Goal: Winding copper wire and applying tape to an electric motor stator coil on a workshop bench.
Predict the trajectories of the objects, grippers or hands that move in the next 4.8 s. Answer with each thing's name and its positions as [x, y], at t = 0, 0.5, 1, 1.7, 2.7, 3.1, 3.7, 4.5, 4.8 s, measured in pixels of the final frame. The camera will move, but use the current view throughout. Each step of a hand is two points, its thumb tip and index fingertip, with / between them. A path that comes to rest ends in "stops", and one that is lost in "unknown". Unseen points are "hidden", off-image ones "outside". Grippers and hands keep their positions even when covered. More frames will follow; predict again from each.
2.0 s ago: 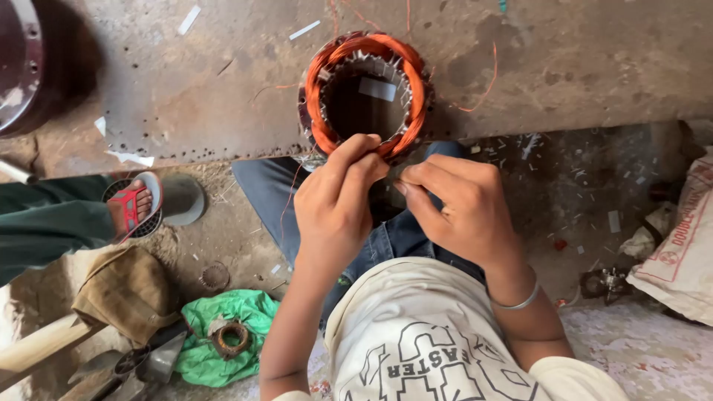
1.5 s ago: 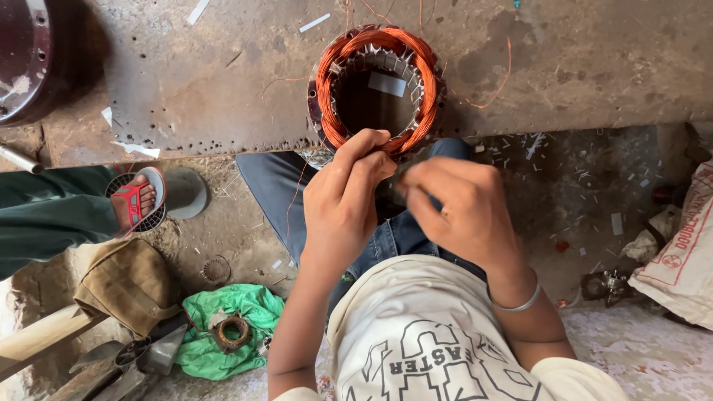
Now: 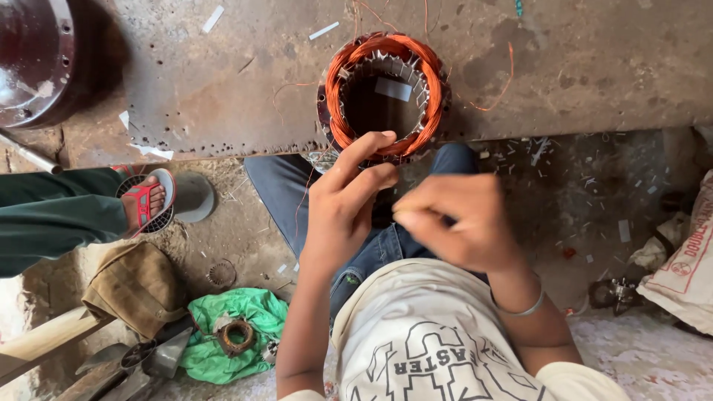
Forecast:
left hand: [378, 184]/[390, 168] [386, 211]/[393, 196] [386, 217]/[395, 202] [390, 251]/[396, 241] [286, 85]/[305, 108] [349, 195]/[339, 189] [433, 253]/[445, 239] [445, 225]/[440, 213] [430, 167]/[317, 137]
right hand: [408, 211]/[407, 215] [436, 234]/[432, 234] [422, 254]/[421, 255] [416, 251]/[418, 247] [415, 334]/[418, 303] [441, 181]/[438, 162] [443, 173]/[432, 168] [439, 165]/[436, 169] [455, 154]/[450, 152]

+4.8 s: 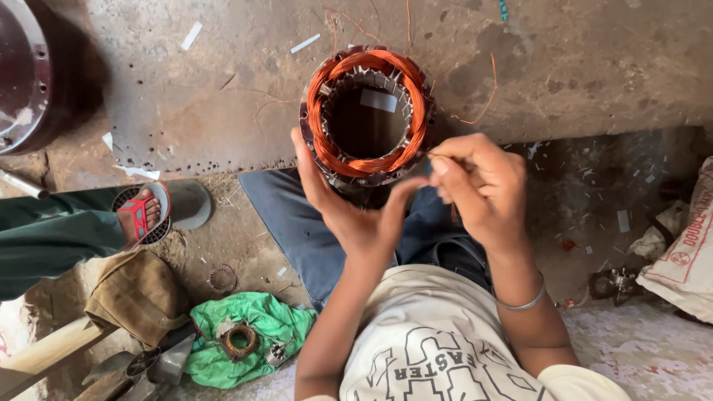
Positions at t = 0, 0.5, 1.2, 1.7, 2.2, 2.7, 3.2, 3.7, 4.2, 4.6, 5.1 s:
motor stator with copper windings: [367, 114] [352, 98] [353, 99] [353, 99] [353, 99] [355, 99] [359, 94] [360, 95] [361, 91] [356, 103] [356, 103]
left hand: [417, 173]/[299, 152] [377, 178]/[273, 94] [378, 201]/[384, 177] [384, 224]/[380, 214] [318, 237]/[314, 234] [363, 159]/[370, 122] [373, 167]/[381, 139] [385, 166]/[383, 151] [383, 175]/[382, 159] [382, 207]/[387, 191] [304, 26]/[312, 9]
right hand: [441, 158]/[437, 156] [420, 286]/[410, 274] [404, 195]/[406, 192] [401, 256]/[397, 242] [441, 160]/[439, 155] [477, 171]/[472, 175] [597, 273]/[585, 255] [414, 199]/[416, 197] [418, 210]/[421, 217] [432, 216]/[425, 220] [395, 179]/[446, 90]

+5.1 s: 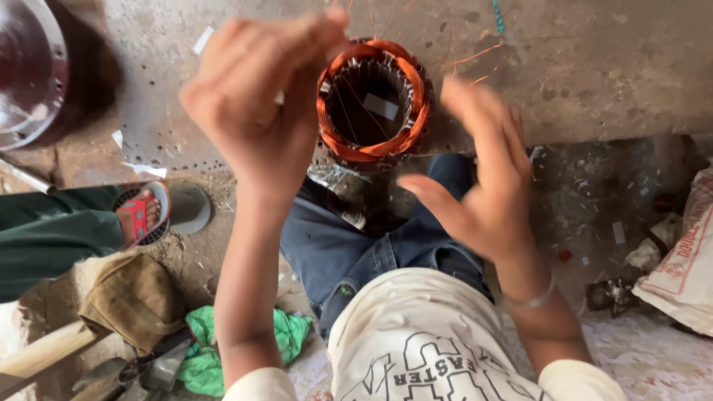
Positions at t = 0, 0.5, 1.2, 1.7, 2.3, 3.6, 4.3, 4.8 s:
motor stator with copper windings: [370, 104] [370, 104] [369, 109] [366, 109] [371, 109] [366, 149] [368, 142] [370, 117]
left hand: [322, 30]/[332, 13] [391, 136]/[289, 50] [404, 107]/[403, 81] [403, 101]/[401, 94] [401, 103]/[407, 90] [361, 91]/[354, 64] [367, 82]/[366, 61] [447, 236]/[435, 228]
right hand: [400, 177]/[451, 93] outside/[349, 46] [396, 98]/[411, 52] [438, 90]/[453, 92] [431, 86]/[453, 86] outside [557, 96]/[559, 95] [477, 233]/[484, 230]

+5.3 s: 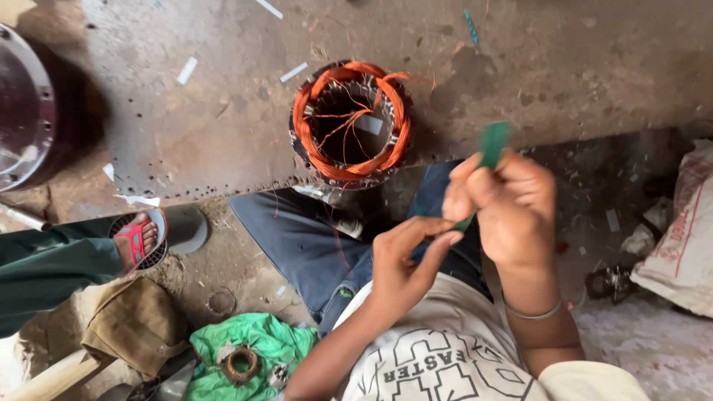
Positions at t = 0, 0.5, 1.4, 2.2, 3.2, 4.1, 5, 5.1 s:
motor stator with copper windings: [350, 125] [361, 130] [367, 135] [368, 132] [367, 131] [365, 128] [359, 131] [358, 128]
green insulating tape strip: [483, 173] [396, 203] [419, 73] [387, 76] [458, 118] [424, 155] [422, 166] [421, 169]
left hand: [455, 238]/[451, 232] [364, 54]/[385, 56] [396, 103]/[390, 80] [364, 57]/[370, 74] [363, 61]/[366, 55] [365, 63]/[366, 53] [361, 123]/[365, 53] [394, 164]/[379, 56]
right hand: [483, 176]/[463, 182] [403, 230]/[400, 227] [432, 64]/[427, 52] [403, 66]/[381, 63] [397, 70]/[392, 66] [393, 64]/[401, 90] [417, 87]/[402, 85] [411, 88]/[400, 85]

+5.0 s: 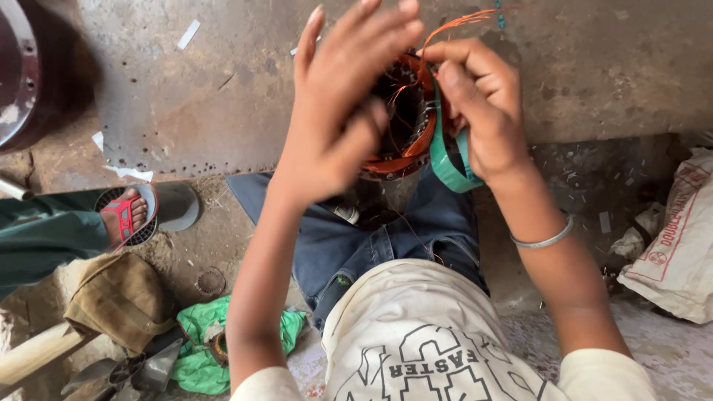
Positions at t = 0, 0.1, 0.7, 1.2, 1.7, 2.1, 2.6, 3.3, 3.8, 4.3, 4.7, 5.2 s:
motor stator with copper windings: [385, 115] [383, 111] [390, 110] [393, 114] [398, 126] [398, 117] stops
green insulating tape strip: [443, 156] [442, 160] [438, 175] [440, 165] [452, 50] [478, 94] [470, 117] [458, 138] [455, 148] [446, 157] [428, 169] [429, 166]
left hand: [388, 105]/[400, 25] [418, 153]/[416, 29] [429, 150]/[426, 48] [403, 60]/[423, 50] [429, 22]/[426, 6] [440, 29]/[412, 44] [441, 33]/[416, 41] [446, 31]/[429, 37] [438, 33]/[432, 33] [434, 34]/[414, 40] [441, 35]/[419, 45] [443, 32]/[428, 43]
right hand: [448, 69]/[429, 65] [441, 69]/[427, 65] [434, 85]/[429, 77] [429, 137]/[468, 66] [449, 75]/[457, 69] [454, 50]/[453, 39] [451, 70]/[451, 83] [463, 66]/[460, 82] [458, 50]/[426, 19] [461, 86]/[448, 35] [452, 104]/[459, 40] [450, 132]/[461, 63]

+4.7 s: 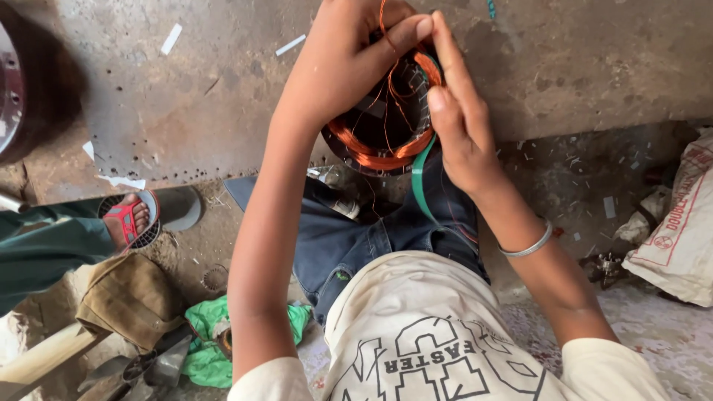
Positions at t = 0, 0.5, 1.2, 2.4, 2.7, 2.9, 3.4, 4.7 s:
motor stator with copper windings: [382, 110] [386, 111] [384, 96] [357, 111] [353, 111] [353, 107] [354, 109] [360, 103]
green insulating tape strip: [421, 162] [422, 159] [437, 131] [424, 81] [416, 97] [410, 89] [410, 119] [414, 104]
left hand: [426, 24]/[405, 37] [427, 22]/[415, 34] [387, 31]/[386, 22] [364, 19]/[365, 35] [367, 21]/[368, 32] [367, 20]/[372, 24] [367, 18]/[372, 26] [362, 17]/[371, 21]
right hand: [441, 95]/[446, 29] [441, 124]/[449, 52] [429, 117]/[511, 20] [382, 41]/[391, 43] [389, 45]/[397, 61] [392, 38]/[400, 56] [402, 56]/[394, 61] [413, 127]/[418, 126]

